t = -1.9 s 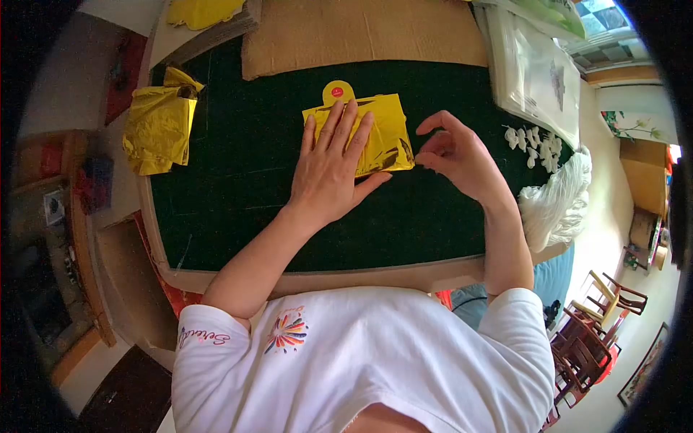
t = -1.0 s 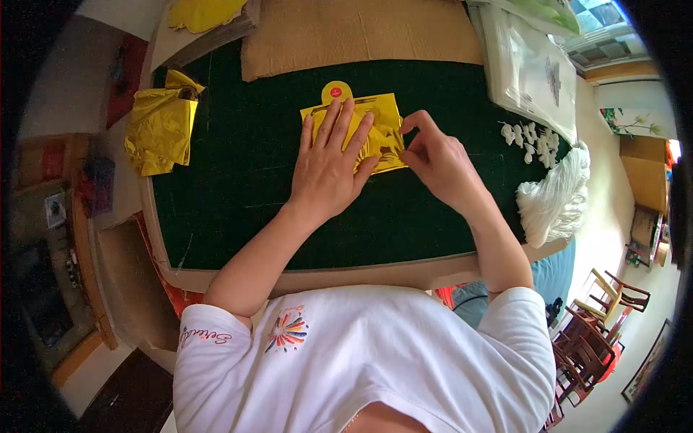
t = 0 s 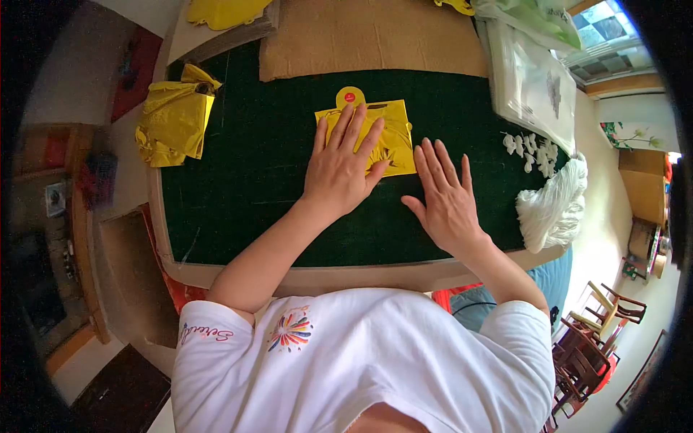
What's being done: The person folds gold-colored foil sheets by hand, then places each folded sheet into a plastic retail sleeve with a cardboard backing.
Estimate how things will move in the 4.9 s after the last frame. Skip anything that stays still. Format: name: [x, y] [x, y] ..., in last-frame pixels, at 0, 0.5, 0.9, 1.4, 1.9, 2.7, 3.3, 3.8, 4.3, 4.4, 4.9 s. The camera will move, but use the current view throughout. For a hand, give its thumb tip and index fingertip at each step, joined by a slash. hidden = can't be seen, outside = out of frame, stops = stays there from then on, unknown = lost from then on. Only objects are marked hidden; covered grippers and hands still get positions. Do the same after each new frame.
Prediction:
folded gold foil sheet with round tab: [366, 141] [366, 141] [366, 141] [366, 141] [366, 141] [366, 141] [366, 141] [366, 141] [369, 139] [369, 139] [380, 141]
unfolded gold foil sheet: [226, 10] [226, 10] [226, 10] [226, 10] [226, 10] [226, 10] [226, 10] [226, 10] [226, 10] [226, 10] outside
right hand: [406, 197]/[420, 148] [414, 208]/[418, 164] [387, 151]/[387, 115] [437, 146]/[434, 119] [422, 147]/[423, 132] [399, 129]/[410, 92] [421, 158]/[427, 131] [448, 167]/[439, 146] [401, 131]/[403, 134] [398, 136]/[402, 144] [412, 141]/[410, 141]

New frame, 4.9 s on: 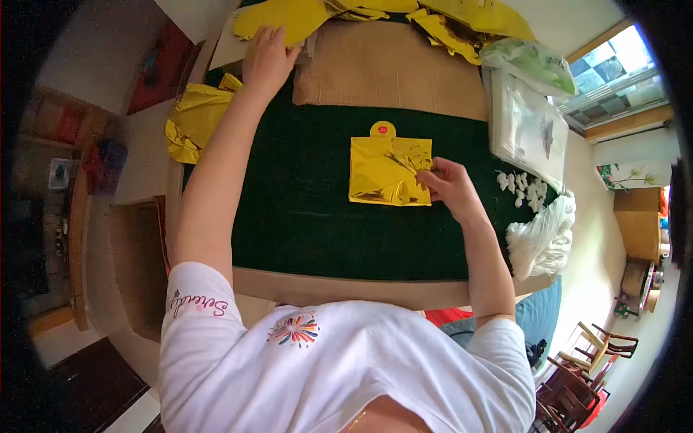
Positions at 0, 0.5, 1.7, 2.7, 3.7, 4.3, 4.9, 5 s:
folded gold foil sheet with round tab: [390, 171] [390, 173] [449, 136] [374, 200] hidden [375, 197] stops
cardboard backing card with hang slot: [240, 49] [271, 39] [345, 211] [373, 191] stops
unfolded gold foil sheet: [281, 19] [283, 6] [260, 28] hidden hidden hidden hidden hidden
left hand: [294, 46]/[282, 25] [266, 31]/[266, 25] [335, 171]/[331, 150] [373, 252]/[388, 234] unknown
right hand: [418, 172]/[416, 173] [417, 173]/[415, 175] [480, 152]/[471, 145] [403, 199]/[401, 196] [431, 181]/[430, 177] [395, 178]/[388, 157] [393, 179]/[388, 163] [392, 178]/[389, 163]

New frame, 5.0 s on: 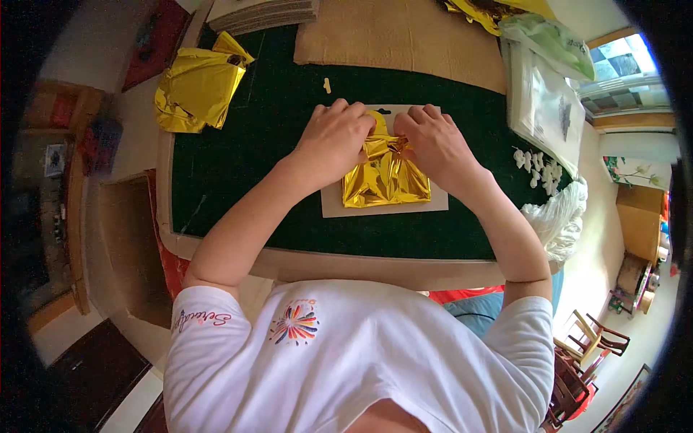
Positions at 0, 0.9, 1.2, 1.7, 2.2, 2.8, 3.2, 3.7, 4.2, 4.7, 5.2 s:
left hand: [361, 155]/[367, 128] [360, 153]/[370, 128] [361, 153]/[372, 128] [362, 154]/[369, 126] [362, 153]/[368, 127] [362, 153]/[369, 134] [363, 152]/[365, 139] [373, 159]/[377, 140] [386, 196]/[390, 182] [382, 196]/[392, 177] [382, 197]/[393, 178]
right hand: [404, 147]/[401, 129] [403, 147]/[395, 132] [402, 147]/[393, 136] [399, 156]/[386, 126] [394, 150]/[378, 120] [392, 154]/[388, 143] [390, 154]/[387, 143] [389, 141]/[386, 130] [387, 137]/[385, 128] [376, 139]/[372, 127] [370, 143]/[368, 136]

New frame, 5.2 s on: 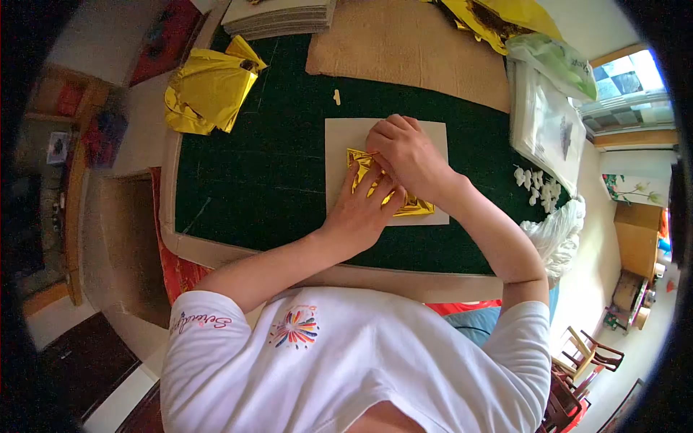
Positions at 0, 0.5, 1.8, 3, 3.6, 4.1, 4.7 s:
left hand: [385, 209]/[397, 191] [385, 209]/[398, 190] [388, 206]/[395, 190] [387, 206]/[396, 189] [387, 204]/[394, 179] [372, 210]/[375, 160] [329, 191]/[334, 169]
right hand: [376, 156]/[375, 150] [378, 154]/[374, 142] [422, 153]/[422, 141] [414, 146]/[418, 141] [408, 187]/[402, 153] [407, 184]/[404, 153] [406, 184]/[396, 152]

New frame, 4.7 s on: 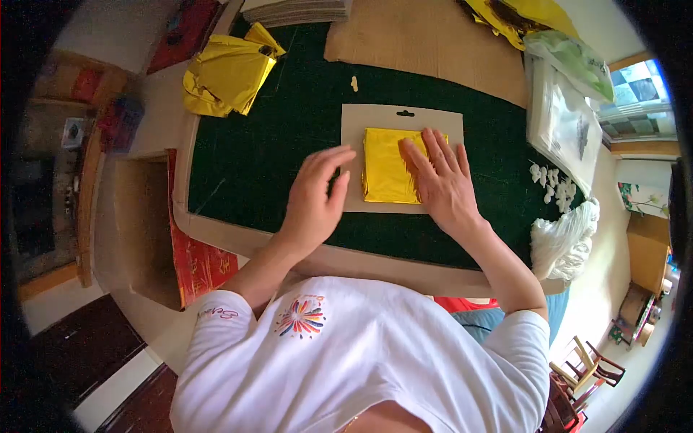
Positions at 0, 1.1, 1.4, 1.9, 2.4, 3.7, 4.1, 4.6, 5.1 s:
folded gold foil sheet with round tab: [404, 167] [410, 165] [411, 163] [411, 163] [411, 163] [416, 165] [414, 166] [413, 166] [423, 167]
left hand: [343, 174]/[350, 152] [423, 180]/[432, 135] stops
right hand: [422, 172]/[412, 140] [485, 190]/[461, 164] [481, 192]/[460, 163] [478, 189]/[461, 165] [475, 197]/[458, 176] [460, 182]/[450, 155] [462, 182]/[452, 155] [458, 174]/[451, 151] [455, 180]/[463, 130]

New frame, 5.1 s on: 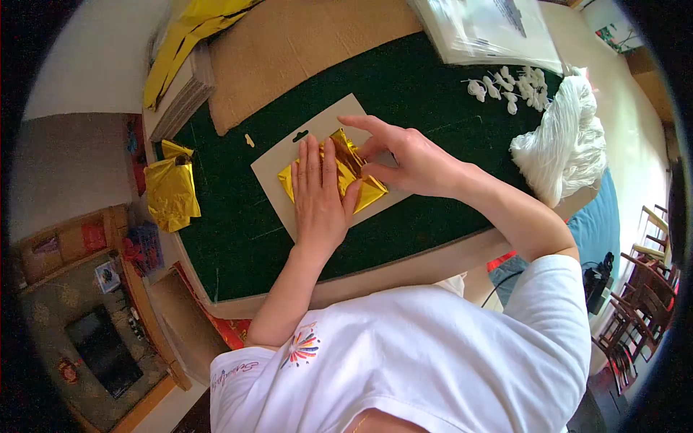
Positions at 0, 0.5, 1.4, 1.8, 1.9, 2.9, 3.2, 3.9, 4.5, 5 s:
right hand: [371, 170]/[341, 119] [370, 162]/[336, 126] [371, 156]/[346, 122] [367, 164]/[344, 124] [367, 162]/[345, 123] [382, 149]/[367, 124] [375, 162]/[355, 141] [363, 178]/[348, 137] [366, 165]/[344, 127] [360, 160]/[345, 135]

